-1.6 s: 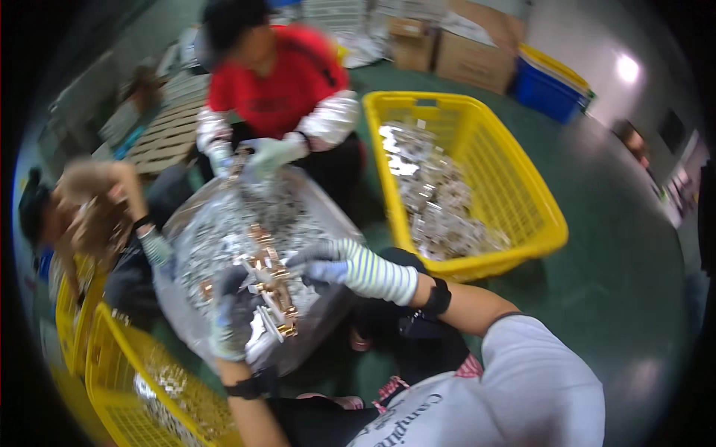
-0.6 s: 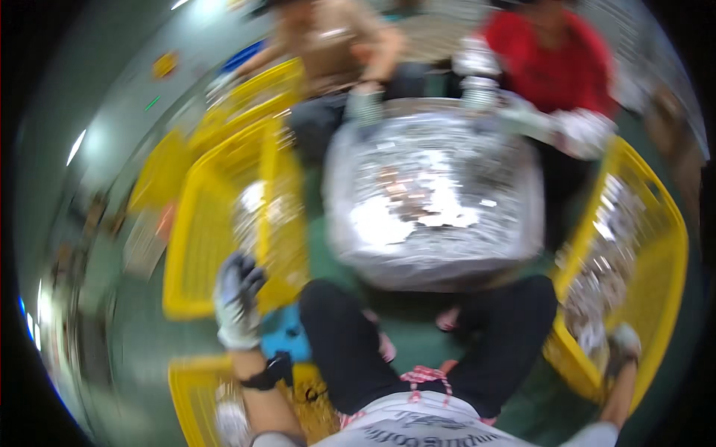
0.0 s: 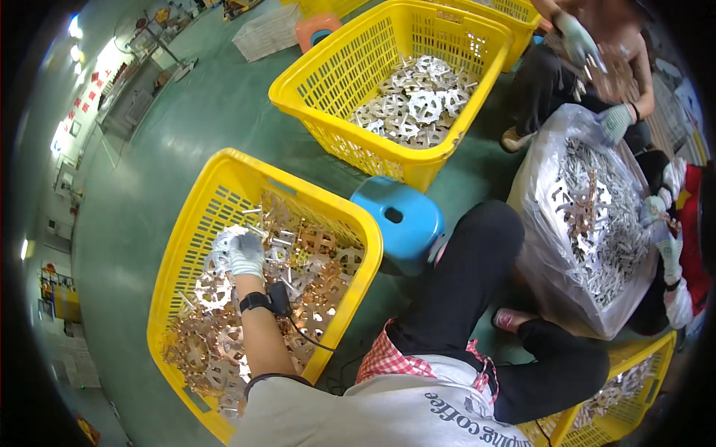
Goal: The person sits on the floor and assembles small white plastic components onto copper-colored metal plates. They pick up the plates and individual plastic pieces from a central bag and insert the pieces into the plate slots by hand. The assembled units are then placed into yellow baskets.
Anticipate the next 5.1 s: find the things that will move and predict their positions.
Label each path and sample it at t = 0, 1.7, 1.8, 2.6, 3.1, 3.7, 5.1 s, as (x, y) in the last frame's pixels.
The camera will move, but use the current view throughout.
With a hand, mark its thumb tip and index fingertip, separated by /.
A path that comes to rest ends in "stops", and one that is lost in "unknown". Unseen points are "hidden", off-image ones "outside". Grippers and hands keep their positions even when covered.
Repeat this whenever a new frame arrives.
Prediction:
bunch of copper plates: hidden (273, 222) (267, 228) (568, 115) (559, 202) stops
left hand: (233, 237)/(238, 234) (271, 240)/(264, 237) (260, 238)/(254, 236) (570, 87)/(565, 92) (579, 169)/(574, 174) (617, 194)/(614, 180) (608, 179)/(606, 167)
right hand: (663, 358)/(663, 355) (684, 251)/(675, 242) (684, 243)/(674, 234) (639, 250)/(633, 250) (612, 264)/(607, 270) (591, 277)/(592, 275) (624, 244)/(622, 242)

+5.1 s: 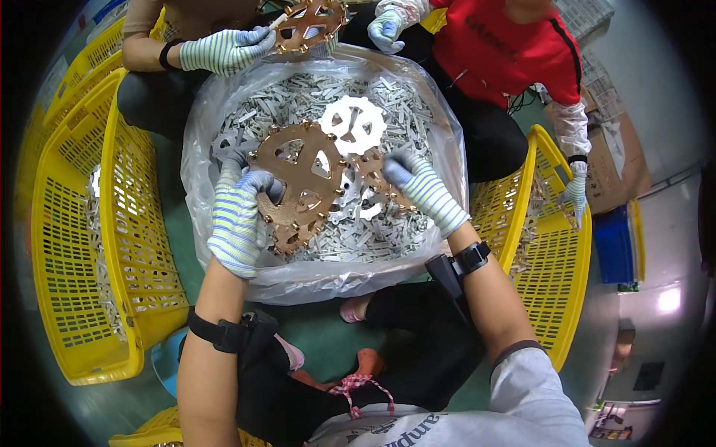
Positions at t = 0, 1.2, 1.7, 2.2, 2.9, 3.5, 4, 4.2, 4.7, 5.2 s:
round copper plate: (295, 173) (328, 236) (334, 253) (332, 251) (340, 252) (343, 247) (353, 221) (352, 219) (355, 228) (355, 256)
small white plastic piece: hidden (388, 194) (365, 188) (367, 200) (363, 213) (360, 215) (358, 216) (356, 222) (358, 230) (360, 238)
left hand: (266, 167)/(260, 142) (322, 193)/(331, 181) (348, 204)/(343, 201) (346, 217)/(340, 201) (351, 221)/(356, 203) (330, 218)/(329, 211) (345, 221)/(353, 194) (357, 227)/(363, 192) (355, 211)/(351, 197) (353, 211)/(355, 206)
right hand: (382, 168)/(380, 161) (397, 194)/(381, 187) (398, 196)/(378, 181) (401, 169)/(393, 175) (374, 214)/(369, 217) (375, 215)/(370, 207) (371, 224)/(360, 214) (370, 227)/(358, 216) (379, 220)/(380, 199) (369, 232)/(373, 205)

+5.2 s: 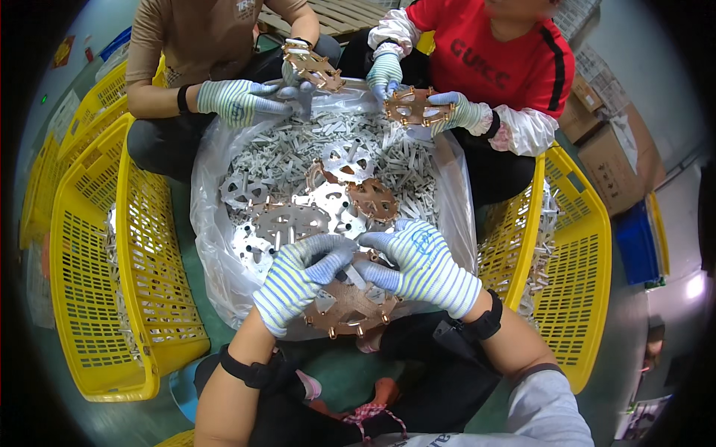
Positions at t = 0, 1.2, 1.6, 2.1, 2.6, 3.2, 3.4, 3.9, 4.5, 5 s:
round copper plate: (350, 295) (347, 282) (346, 283) (354, 257) (352, 250) (319, 251) (308, 251) (317, 254) (337, 261) (347, 251)
small white plastic piece: (355, 277) hidden hidden hidden hidden (315, 234) hidden hidden hidden hidden
small white plastic piece: hidden (359, 246) (353, 239) (353, 252) (345, 234) (336, 215) (330, 219) (315, 229) hidden hidden
left hand: (344, 252)/(350, 246) (357, 257)/(361, 252) (347, 252)/(351, 238) (342, 259)/(348, 229) (360, 264)/(354, 237) (301, 215)/(302, 211) (313, 233)/(305, 209) (308, 233)/(304, 216) (333, 245)/(332, 224) (331, 242)/(327, 223)
right hand: (363, 271)/(368, 244) (377, 239)/(360, 218) (370, 253)/(365, 231) (363, 262)/(360, 246) (364, 271)/(353, 252) (373, 257)/(374, 253) (377, 283)/(375, 273) (376, 288)/(374, 278) (370, 259)/(364, 241) (364, 258)/(360, 240)

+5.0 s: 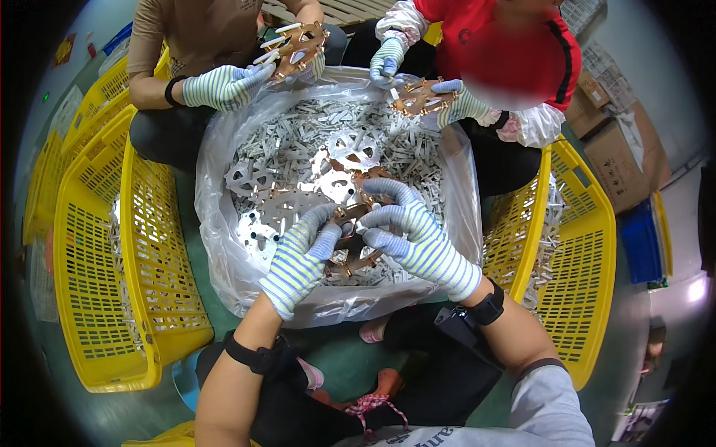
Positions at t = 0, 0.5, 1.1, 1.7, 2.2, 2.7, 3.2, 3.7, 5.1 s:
round copper plate: (352, 237) (354, 235) (346, 235) (340, 232) (325, 242) (337, 236) (354, 246) (355, 261) (350, 235)
small white plastic piece: hidden hidden hidden hidden (342, 215) (351, 218) (359, 221) hidden hidden
small white plastic piece: (361, 230) (355, 231) hidden hidden (362, 220) (373, 224) (379, 223) hidden hidden
small white plastic piece: hidden hidden hidden hidden hidden (387, 229) (386, 198) hidden hidden
left hand: (336, 228)/(333, 209) (351, 245)/(351, 215) (362, 250)/(348, 222) (351, 236)/(341, 219) (310, 215)/(309, 206) (310, 225)/(310, 214) (339, 239)/(337, 220) (350, 239)/(349, 221) (357, 240)/(346, 223)
right hand: (369, 244)/(365, 226) (365, 248)/(360, 229) (359, 254)/(354, 232) (363, 246)/(357, 226) (391, 271)/(388, 262) (391, 222)/(393, 215) (393, 210)/(384, 193) (368, 243)/(361, 227) (355, 260)/(347, 244)

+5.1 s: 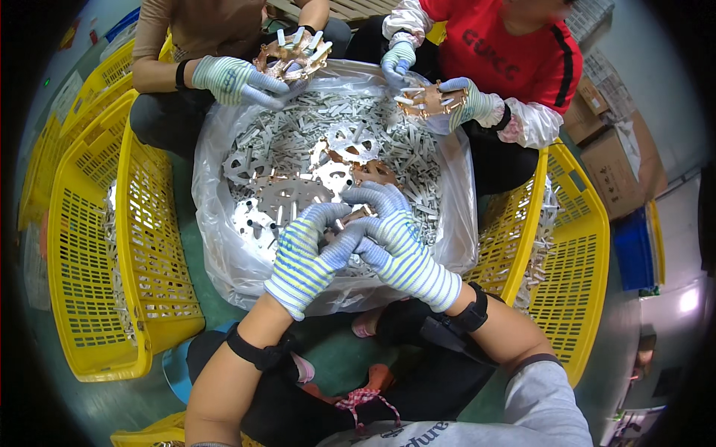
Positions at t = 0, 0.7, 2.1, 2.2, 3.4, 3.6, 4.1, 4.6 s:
round copper plate: (349, 223) (346, 256) (321, 206) (323, 205) (361, 251) (356, 248) (356, 249) (356, 233)
small white plastic piece: hidden hidden (298, 251) (300, 251) (326, 277) (334, 280) hidden hidden
small white plastic piece: hidden hidden (325, 245) (326, 245) (346, 291) hidden hidden hidden
small white plastic piece: hidden hidden (348, 225) (348, 226) (373, 291) hidden hidden hidden
small white plastic piece: hidden (356, 234) (358, 199) (360, 201) (393, 275) hidden hidden hidden
small white plastic piece: hidden hidden hidden hidden (384, 184) (377, 194) (358, 219) (344, 221)
left hand: (355, 228)/(345, 212) (339, 224)/(339, 213) (286, 195)/(293, 181) (289, 196)/(295, 181) (349, 232)/(353, 217) (351, 226)/(351, 215) (347, 230)/(351, 210) (343, 234)/(352, 207)
right hand: (353, 249)/(345, 233) (362, 246)/(350, 199) (383, 239)/(374, 230) (385, 226)/(378, 217) (392, 200)/(387, 181) (391, 207)/(382, 182) (368, 233)/(364, 211) (357, 244)/(353, 225)

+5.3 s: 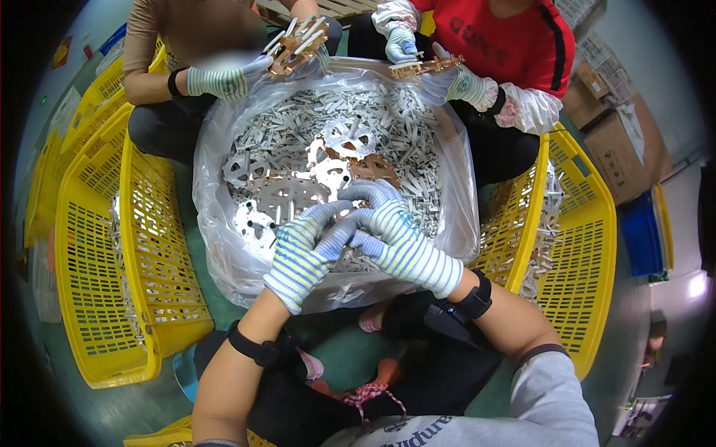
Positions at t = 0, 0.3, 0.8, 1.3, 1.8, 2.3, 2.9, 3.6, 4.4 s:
round copper plate: (347, 221) (333, 222) (335, 240) (350, 242) (350, 260) (351, 241) (347, 235) (336, 220) (332, 223)
small white plastic piece: hidden (313, 259) (292, 263) (320, 276) hidden hidden hidden hidden (305, 248)
small white plastic piece: hidden (337, 257) (315, 277) (344, 283) hidden hidden hidden hidden (320, 271)
small white plastic piece: hidden (355, 239) (345, 274) (369, 273) hidden hidden hidden hidden (346, 261)
small white plastic piece: hidden hidden (367, 255) (384, 251) hidden hidden hidden hidden (362, 238)
small white plastic piece: (320, 219) (313, 221) (305, 230) (329, 247) hidden hidden hidden hidden (305, 227)
small white plastic piece: hidden hidden hidden (372, 203) hidden hidden (347, 223) (355, 217) (362, 211)
left hand: (348, 222)/(349, 206) (306, 192)/(312, 188) (293, 197)/(307, 194) (327, 222)/(328, 202) (346, 218)/(354, 215) (349, 224)/(342, 195) (335, 225)/(347, 201) (310, 193)/(314, 185) (297, 198)/(299, 187)
right hand: (349, 242)/(341, 226) (384, 217)/(383, 213) (389, 227)/(384, 216) (385, 204)/(371, 187) (362, 224)/(347, 207) (369, 210)/(372, 199) (354, 238)/(348, 222) (387, 188)/(381, 181) (374, 269)/(368, 261)

